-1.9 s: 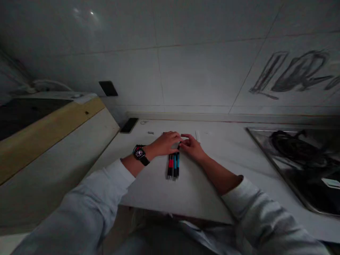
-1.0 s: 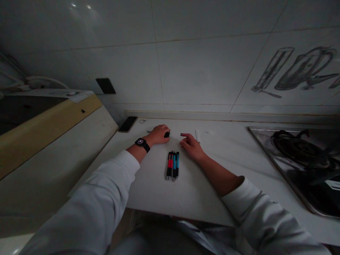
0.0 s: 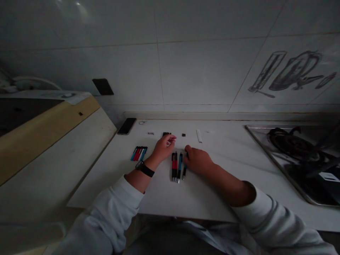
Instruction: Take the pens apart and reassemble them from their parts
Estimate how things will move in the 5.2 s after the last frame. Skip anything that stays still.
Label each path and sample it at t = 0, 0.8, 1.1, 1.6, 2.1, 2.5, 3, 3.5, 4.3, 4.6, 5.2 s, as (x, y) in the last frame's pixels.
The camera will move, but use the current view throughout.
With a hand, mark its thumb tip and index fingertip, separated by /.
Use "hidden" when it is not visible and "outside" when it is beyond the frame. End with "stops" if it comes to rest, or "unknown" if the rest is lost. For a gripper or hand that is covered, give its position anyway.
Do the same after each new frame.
blue pen barrel: (185, 164) (182, 147) (180, 142) (179, 144) (179, 143) (179, 144) (179, 144) (179, 145) (173, 142) (173, 144) (156, 131)
left hand: (174, 142)/(176, 139) (178, 147)/(179, 147) (173, 142)/(174, 141) (174, 144)/(175, 143) (173, 142)/(174, 141) (173, 143)/(174, 142) (174, 144)/(175, 142) (174, 144)/(175, 143) (169, 141)/(171, 141) (169, 142)/(171, 142) (150, 128)/(152, 126)
right hand: (186, 157)/(185, 152) (185, 150)/(182, 144) (188, 145)/(185, 144) (187, 145)/(183, 146) (187, 146)/(186, 144) (186, 146)/(185, 147) (186, 148)/(186, 146) (186, 149)/(185, 147) (191, 147)/(189, 147) stops

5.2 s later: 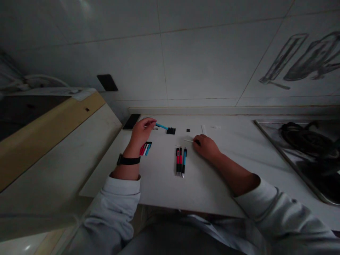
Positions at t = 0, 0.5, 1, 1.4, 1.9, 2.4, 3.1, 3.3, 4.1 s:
blue pen barrel: (160, 126) (156, 147) (152, 148) stops
black pen grip section: (197, 142) (197, 142) (197, 142) (197, 142) (197, 142) (193, 141) (181, 141) (180, 141) (178, 141)
thin white ink refill: (189, 140) (189, 140) (189, 141) (189, 141) (189, 141) (193, 131) (195, 135) (195, 135) (207, 130)
left hand: (154, 123)/(156, 122) (156, 140)/(157, 141) (156, 141)/(156, 142) (157, 143)/(155, 142) (154, 144)/(155, 143) (166, 137)/(166, 136) (184, 143)/(186, 140) (185, 142)/(186, 141) (182, 141)/(182, 142)
right hand: (195, 143)/(194, 143) (195, 143)/(194, 143) (195, 143)/(194, 143) (195, 143)/(194, 143) (195, 143)/(193, 143) (192, 136)/(193, 138) (193, 136)/(194, 136) (193, 137)/(194, 137) (208, 132)/(208, 129)

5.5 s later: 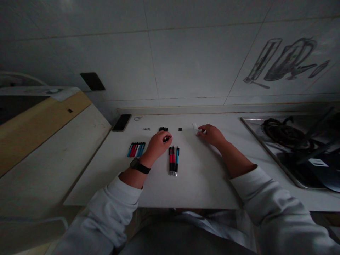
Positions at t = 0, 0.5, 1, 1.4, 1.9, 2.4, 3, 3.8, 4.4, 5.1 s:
black pen grip section: (167, 140) (171, 142) (167, 138) (167, 138) (166, 138) (163, 135) stops
left hand: (170, 139)/(172, 139) (174, 141)/(175, 141) (170, 137)/(171, 137) (171, 137)/(171, 137) (170, 137)/(171, 137) (166, 135)/(167, 133) (166, 135)/(167, 134) (165, 133)/(166, 132) (167, 135)/(168, 133) (168, 135)/(169, 134)
right hand: (198, 133)/(198, 129) (176, 140)/(176, 142) (187, 127)/(186, 127) (186, 127)/(185, 127) (184, 130)/(184, 129) (174, 140)/(173, 140) (170, 144)/(171, 144) (174, 133)/(174, 134) (170, 134)/(170, 132) (186, 115)/(186, 116)

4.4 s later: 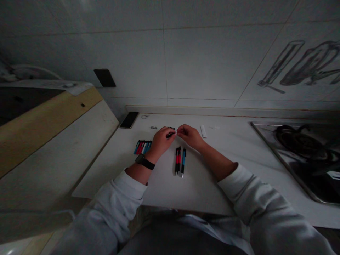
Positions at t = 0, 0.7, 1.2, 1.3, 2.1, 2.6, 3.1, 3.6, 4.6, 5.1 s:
black pen grip section: (171, 135) (171, 135) (172, 137) (172, 137) (173, 137) (173, 138) (175, 140) (180, 139) (183, 138) (183, 137)
left hand: (175, 134)/(176, 133) (176, 135)/(177, 134) (177, 137)/(178, 136) (177, 137)/(178, 136) (178, 137)/(179, 137) (178, 138)/(179, 138) (180, 142)/(180, 136) (182, 141)/(183, 135) (179, 135)/(177, 141) (178, 135)/(176, 141)
right hand: (177, 134)/(178, 132) (195, 116)/(195, 117) (223, 128)/(221, 127) (222, 129)/(221, 128) (222, 129)/(222, 128) (220, 129)/(220, 128) (223, 119)/(220, 118) (186, 138)/(185, 143) (188, 136)/(188, 145) (186, 139)/(185, 140)

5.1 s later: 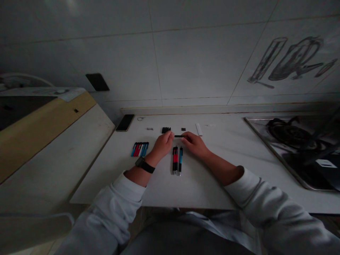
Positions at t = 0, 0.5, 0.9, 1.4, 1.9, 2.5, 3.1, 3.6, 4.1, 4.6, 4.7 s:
black pen grip section: (178, 136) (179, 139) (180, 139) (183, 135) (182, 137) (181, 138) (181, 138) (182, 137) (184, 137) (172, 129) (171, 129)
left hand: (174, 134)/(172, 141) (175, 136)/(173, 142) (175, 136)/(173, 142) (158, 125)/(157, 129) (155, 130)/(157, 131) (154, 130)/(155, 130) (153, 130)/(155, 130) (156, 129)/(158, 126) (182, 142)/(188, 134) (171, 134)/(174, 127) (171, 134)/(173, 128)
right hand: (182, 138)/(181, 139) (182, 139)/(182, 142) (182, 141)/(181, 140) (185, 137)/(183, 135) (183, 140)/(182, 138) (183, 140)/(181, 138) (183, 141)/(181, 139) (183, 139)/(181, 136) (184, 137)/(185, 130) stops

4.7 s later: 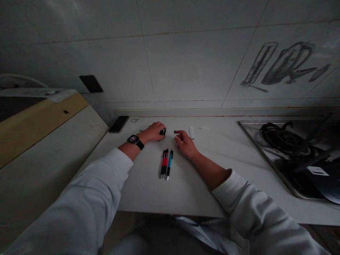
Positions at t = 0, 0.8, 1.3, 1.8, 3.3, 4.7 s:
blue pen with black grip: (170, 163) (170, 163) (170, 163) (170, 163) (180, 144) (172, 140)
left hand: (163, 137)/(166, 131) (162, 136)/(165, 131) (151, 137)/(155, 128) (152, 135)/(156, 130) (168, 143)/(171, 139) (164, 139)/(166, 139)
right hand: (175, 138)/(175, 133) (175, 139)/(175, 134) (175, 142)/(173, 141) (175, 144)/(172, 142) (181, 148)/(179, 143) (179, 140)/(178, 140)

